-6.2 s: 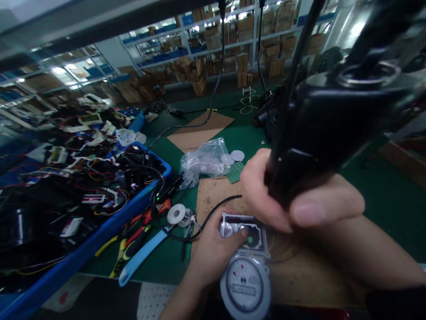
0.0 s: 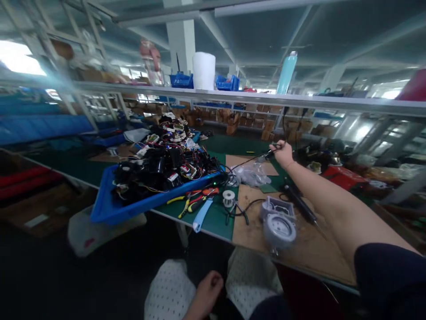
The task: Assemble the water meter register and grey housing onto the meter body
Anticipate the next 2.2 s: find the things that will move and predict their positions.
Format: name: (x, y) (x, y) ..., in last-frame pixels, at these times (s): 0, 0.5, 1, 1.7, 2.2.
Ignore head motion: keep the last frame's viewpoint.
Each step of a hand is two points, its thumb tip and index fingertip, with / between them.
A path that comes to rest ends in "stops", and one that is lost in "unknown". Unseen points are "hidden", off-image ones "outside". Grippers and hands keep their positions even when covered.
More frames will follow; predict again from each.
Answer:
silver and black electric screwdriver: (265, 156) (311, 152) (318, 163) (255, 171) (258, 163)
left hand: (226, 278)/(225, 280) (250, 295)/(251, 289) (289, 184)/(286, 174) (266, 178)/(257, 177) (268, 166)/(262, 172)
right hand: (274, 141)/(276, 140) (326, 133)/(336, 139) (352, 152)/(358, 153) (272, 162)/(267, 166) (275, 170)/(272, 177)

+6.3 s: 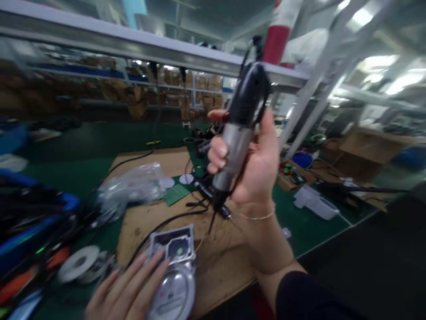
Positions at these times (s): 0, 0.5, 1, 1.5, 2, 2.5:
silver and black electric screwdriver: (238, 138) (215, 142) (188, 146) (152, 152) (184, 153) (178, 158)

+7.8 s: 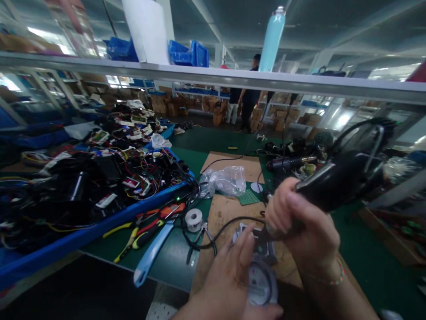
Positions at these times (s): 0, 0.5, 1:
silver and black electric screwdriver: (323, 191) (371, 209) (334, 226)
left hand: (271, 306)/(250, 237) (269, 303)/(252, 236) (267, 293)/(233, 236)
right hand: (292, 194)/(291, 207) (365, 187)/(359, 206) (324, 228)/(333, 228)

